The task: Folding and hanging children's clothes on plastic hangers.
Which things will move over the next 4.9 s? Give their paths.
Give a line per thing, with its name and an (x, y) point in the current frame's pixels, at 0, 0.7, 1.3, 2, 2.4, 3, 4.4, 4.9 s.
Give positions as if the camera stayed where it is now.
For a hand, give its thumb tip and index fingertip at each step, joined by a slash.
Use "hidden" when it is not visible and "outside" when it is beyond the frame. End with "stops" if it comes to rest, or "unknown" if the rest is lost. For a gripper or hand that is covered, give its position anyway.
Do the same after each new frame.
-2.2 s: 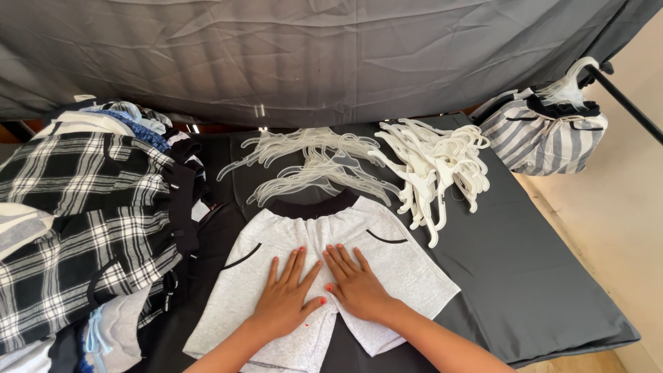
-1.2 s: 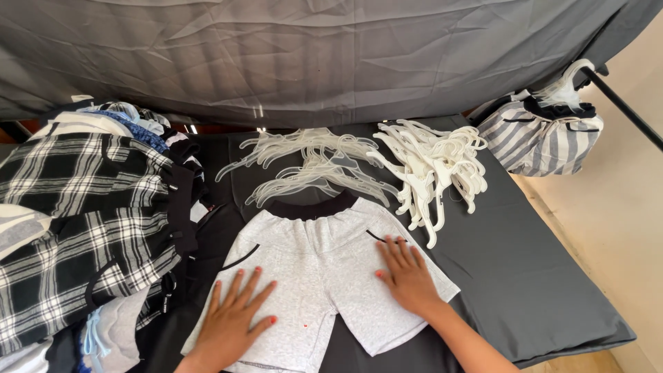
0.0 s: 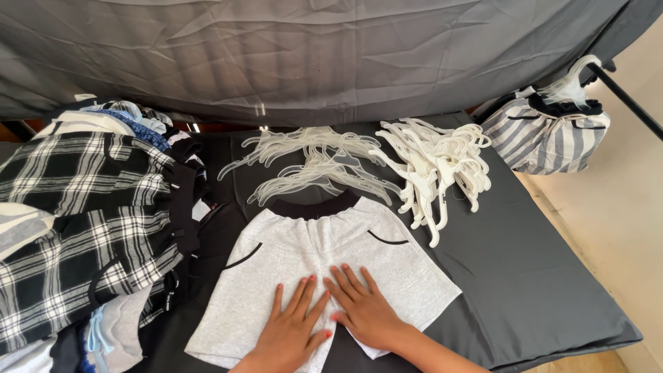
clear plastic hanger: hidden hidden hidden hidden hidden (354, 152) (351, 192) (353, 191)
left hand: (330, 332)/(325, 291) (305, 260)/(299, 233) (283, 214)/(280, 198) (280, 225)/(282, 210) (280, 227)/(285, 220) (282, 226)/(288, 211) (301, 242)/(302, 242) (298, 239)/(299, 236)
right hand: (331, 314)/(327, 279) (334, 247)/(338, 220) (373, 252)/(374, 228) (356, 225)/(352, 215) (364, 182)/(370, 165) (373, 177)/(370, 164) (354, 201)/(356, 203) (356, 201)/(361, 199)

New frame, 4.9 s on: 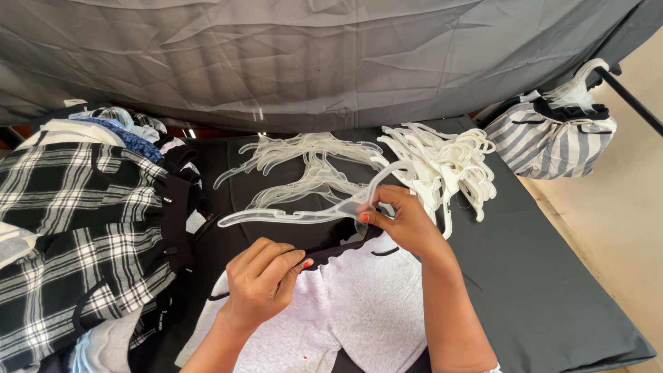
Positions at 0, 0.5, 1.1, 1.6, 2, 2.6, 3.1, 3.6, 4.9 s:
light grey shorts with black waistband: (331, 300) (326, 297) (324, 299) (323, 299) (322, 295) (314, 284) (322, 276) (309, 262) (341, 233)
clear plastic hanger: (356, 206) (364, 204) (381, 207) (335, 221) (329, 218) (311, 197) (322, 186) (293, 168) (397, 150)
left hand: (300, 258)/(301, 257) (293, 251)/(288, 251) (275, 266)/(244, 260) (281, 265)/(260, 253) (282, 265)/(258, 209) (253, 231)/(257, 228) (255, 237)/(255, 231) (233, 220)/(231, 228) (243, 252)/(233, 232)
right hand: (360, 217)/(365, 214) (374, 210)/(370, 204) (392, 214)/(390, 212) (347, 227)/(347, 226) (340, 221)/(340, 219) (367, 221)/(369, 213) (378, 208)/(383, 208) (398, 220)/(401, 201) (429, 192)/(441, 199)

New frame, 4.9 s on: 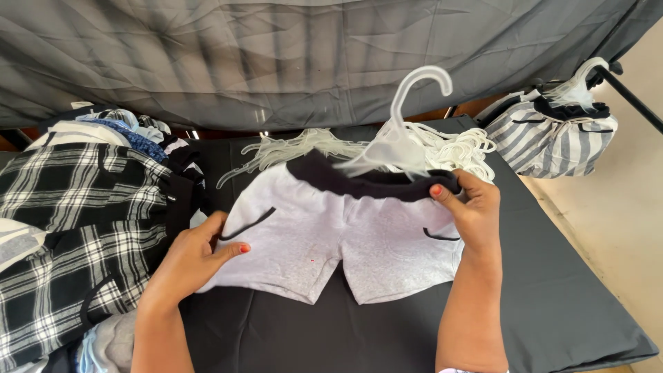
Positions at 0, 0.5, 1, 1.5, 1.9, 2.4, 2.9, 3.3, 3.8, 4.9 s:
light grey shorts with black waistband: (340, 230) (336, 259) (344, 203) (338, 216) (382, 214) (421, 182) (567, 139) (574, 168) (610, 185) (582, 210)
clear plastic hanger: (394, 148) (335, 190) (320, 148) (416, 144) (446, 122) (513, 105) outside (662, 163) (631, 184) (631, 190)
left hand: (245, 249)/(235, 231) (277, 265)/(267, 255) (277, 243)/(271, 232) (341, 296)/(341, 250) (340, 279)/(325, 236) (386, 300)/(372, 249) (442, 252)/(427, 217) (460, 289)/(463, 261) (462, 303)/(472, 285) (459, 301)/(471, 286)
right hand: (425, 189)/(438, 196) (390, 207)/(401, 196) (344, 248)/(339, 216) (323, 270)/(349, 215) (412, 224)/(402, 205) (479, 200)/(466, 184) (602, 117)/(595, 118) (609, 110)/(612, 117) (591, 131)/(594, 143) (597, 193)/(576, 193)

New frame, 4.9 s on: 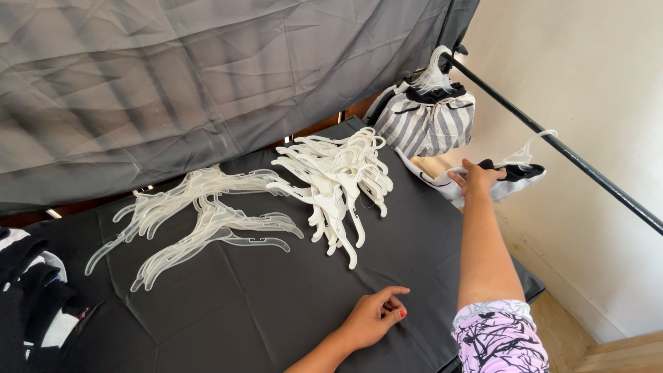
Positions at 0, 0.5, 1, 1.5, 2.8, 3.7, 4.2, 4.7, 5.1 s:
light grey shorts with black waistband: (487, 184) (491, 185) (440, 127) stops
clear plastic hanger: (519, 157) (503, 139) (445, 83) stops
white plastic hanger: hidden hidden hidden (352, 181) (537, 141) (500, 82) (499, 94) (503, 91) (495, 83)
left hand: (401, 315)/(409, 294) (402, 314)/(410, 297) (405, 312)/(413, 297) (405, 314)/(414, 301) (406, 313)/(414, 303) stops
right hand: (495, 163)/(480, 166) (453, 155)/(481, 148) (400, 171)/(415, 161) (361, 222)/(368, 223) (505, 174)/(512, 160) (480, 122)/(483, 114) (483, 134)/(490, 126) (486, 127)/(492, 121) (479, 116)/(484, 110)

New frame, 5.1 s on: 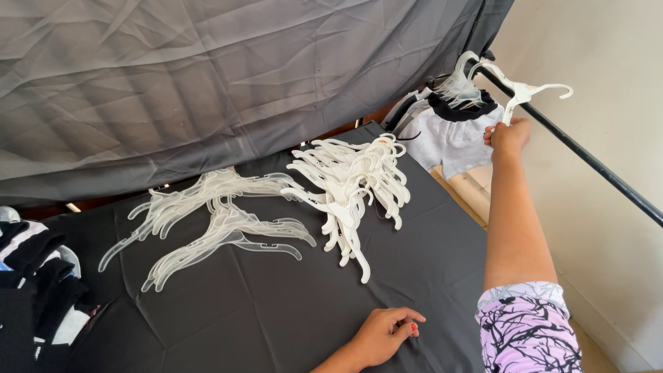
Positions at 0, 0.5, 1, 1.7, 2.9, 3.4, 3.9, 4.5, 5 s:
white plastic hanger: (522, 92) (512, 75) (427, 129) (349, 219) hidden hidden hidden hidden hidden
black and white plaid pants: hidden hidden outside outside outside outside outside outside (220, 368)
left hand: (411, 328)/(422, 323) (410, 328)/(422, 325) (418, 328)/(428, 326) (386, 350)/(387, 353) (14, 293)/(5, 248) (92, 229)/(96, 229) (0, 285)/outside (93, 265)/(39, 218) (247, 340)/(234, 301)
right hand: (503, 127)/(508, 120) (493, 114)/(502, 103) (430, 179)/(436, 161) (354, 252)/(349, 243) (293, 262)/(294, 262) outside/(208, 271) (309, 238)/(316, 233) (280, 241)/(290, 216) (244, 323)/(241, 286)

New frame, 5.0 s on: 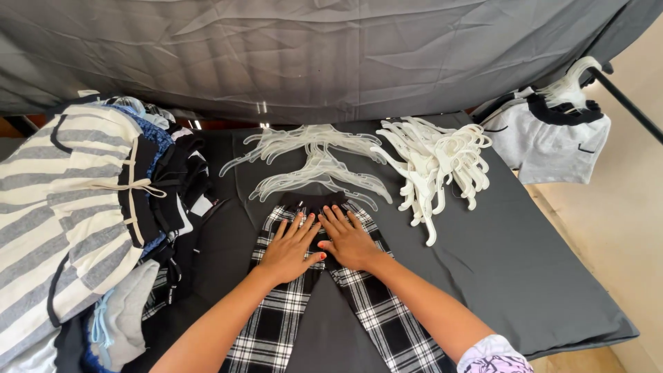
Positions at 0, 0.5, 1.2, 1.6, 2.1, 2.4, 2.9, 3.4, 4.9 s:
black and white plaid pants: (319, 254) (319, 254) (319, 254) (319, 254) (319, 254) (319, 254) (319, 254) (335, 249) (285, 295)
left hand: (323, 255)/(316, 226) (316, 263)/(311, 236) (289, 372)/(285, 328) outside/(279, 340) (330, 262)/(319, 228) (312, 265)/(305, 233) (313, 283)/(318, 258) (350, 229)/(354, 224) (300, 250)/(311, 228)
right hand: (322, 243)/(322, 217) (328, 257)/(328, 228) (363, 348)/(357, 303) (381, 349)/(376, 307) (319, 250)/(320, 224) (339, 251)/(341, 224) (378, 265)/(389, 262) (399, 284)/(419, 242) (278, 352)/(274, 305)

